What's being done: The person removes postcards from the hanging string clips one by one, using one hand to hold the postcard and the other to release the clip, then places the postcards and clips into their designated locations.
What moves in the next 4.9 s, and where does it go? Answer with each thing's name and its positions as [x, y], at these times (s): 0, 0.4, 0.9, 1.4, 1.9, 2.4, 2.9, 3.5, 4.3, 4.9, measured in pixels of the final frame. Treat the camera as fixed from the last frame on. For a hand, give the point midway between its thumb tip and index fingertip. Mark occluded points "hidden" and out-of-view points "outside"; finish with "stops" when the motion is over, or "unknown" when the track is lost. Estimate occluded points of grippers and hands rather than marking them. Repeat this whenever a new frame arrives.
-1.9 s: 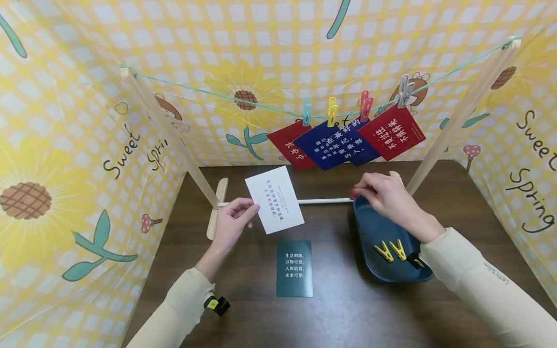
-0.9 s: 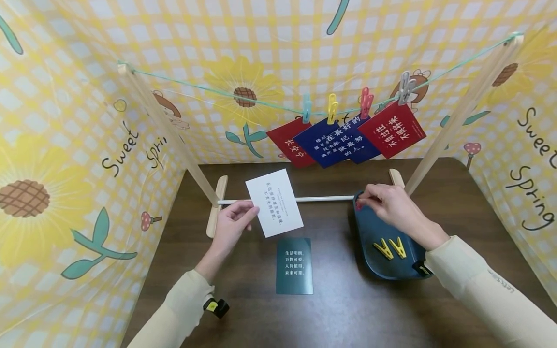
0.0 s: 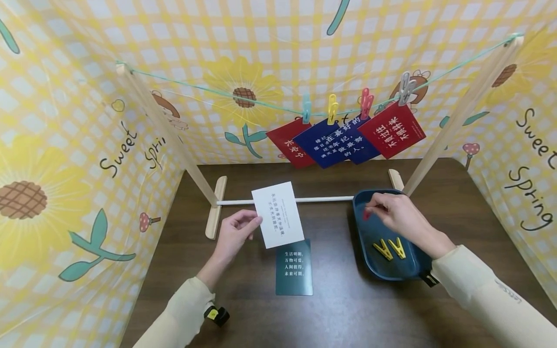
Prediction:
white postcard: [278, 215] [280, 221] [284, 228] [287, 237] [291, 250] [293, 254] [292, 258] [293, 261] stops
red clothespin: [367, 215] [371, 219] [373, 226] [374, 233] [377, 240] [377, 243] [377, 246] [378, 247] [376, 250] [376, 252]
left hand: [252, 217] [255, 222] [258, 227] [263, 234] [268, 245] [270, 249] [269, 252] [270, 255] stops
right hand: [357, 210] [360, 215] [361, 222] [361, 227] [364, 232] [366, 237] [364, 240] [366, 239] [364, 242] [362, 244]

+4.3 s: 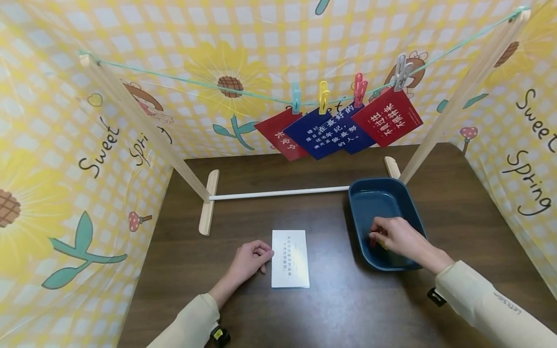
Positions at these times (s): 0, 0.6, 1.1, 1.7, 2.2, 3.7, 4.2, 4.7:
left hand: [264, 251] [263, 252] [263, 251] [261, 249] [261, 250] [261, 254] [258, 246] [261, 217]
right hand: [360, 234] [358, 236] [357, 237] [355, 238] [356, 239] [369, 234] [360, 233] [355, 206]

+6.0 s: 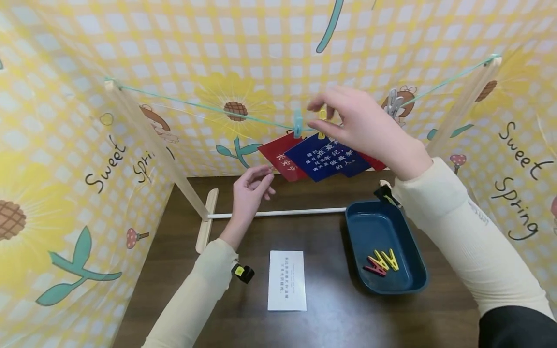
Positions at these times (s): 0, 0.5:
right hand: [301, 120] [286, 117]

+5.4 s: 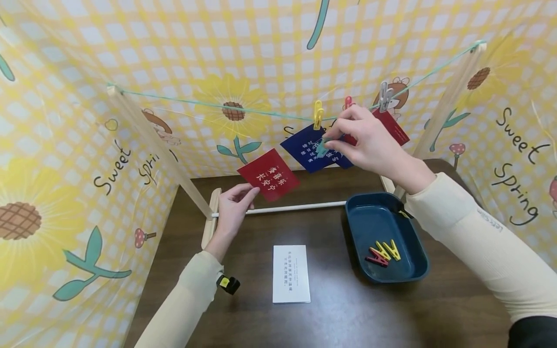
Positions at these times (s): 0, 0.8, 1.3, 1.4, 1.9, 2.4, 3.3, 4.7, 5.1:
red postcard with six characters: [269, 175] [271, 185] [272, 189] [273, 191] [275, 196] [277, 202] [283, 217] [284, 242] [284, 248]
light blue clothespin: [321, 149] [328, 163] [331, 168] [329, 170] [331, 176] [336, 184] [342, 198] [355, 224] [358, 230]
left hand: [250, 188] [251, 197] [252, 201] [253, 202] [254, 207] [255, 212] [260, 223] [261, 242] [261, 247]
right hand: [318, 146] [322, 161] [324, 167] [323, 170] [324, 177] [328, 184] [333, 198] [344, 222] [346, 227]

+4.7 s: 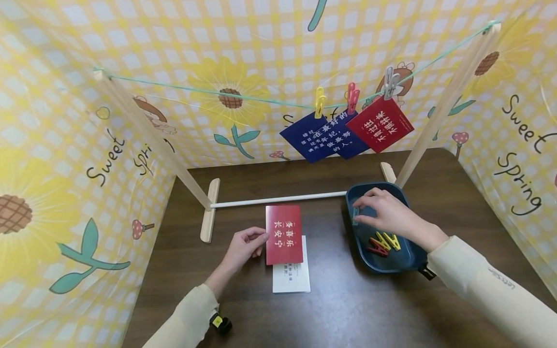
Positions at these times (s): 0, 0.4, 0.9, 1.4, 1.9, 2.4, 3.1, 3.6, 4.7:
red postcard with six characters: [284, 234] [283, 240] [286, 250] [286, 254] [288, 258] [288, 261] stops
light blue clothespin: [356, 216] [359, 222] [361, 227] [363, 227] [364, 230] [367, 236] [371, 244] [369, 246] hidden
left hand: [261, 234] [260, 239] [263, 247] [263, 250] [265, 256] stops
right hand: [344, 214] [347, 219] [349, 224] [351, 225] [352, 228] [353, 232] [356, 239] [357, 246] [354, 243]

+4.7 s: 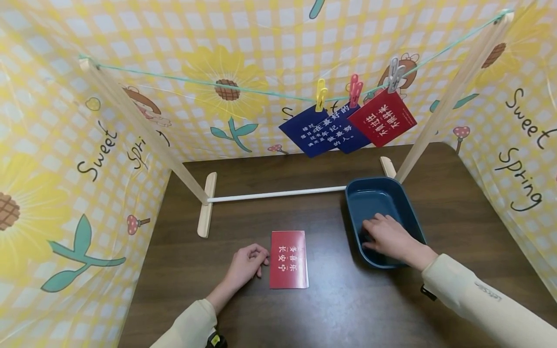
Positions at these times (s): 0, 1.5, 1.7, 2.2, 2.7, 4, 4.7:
left hand: [259, 253] [259, 250] [259, 250] [260, 245] [261, 236] [272, 188] [278, 158]
right hand: [353, 239] [351, 237] [351, 237] [352, 229] [344, 221] [325, 190] [327, 147]

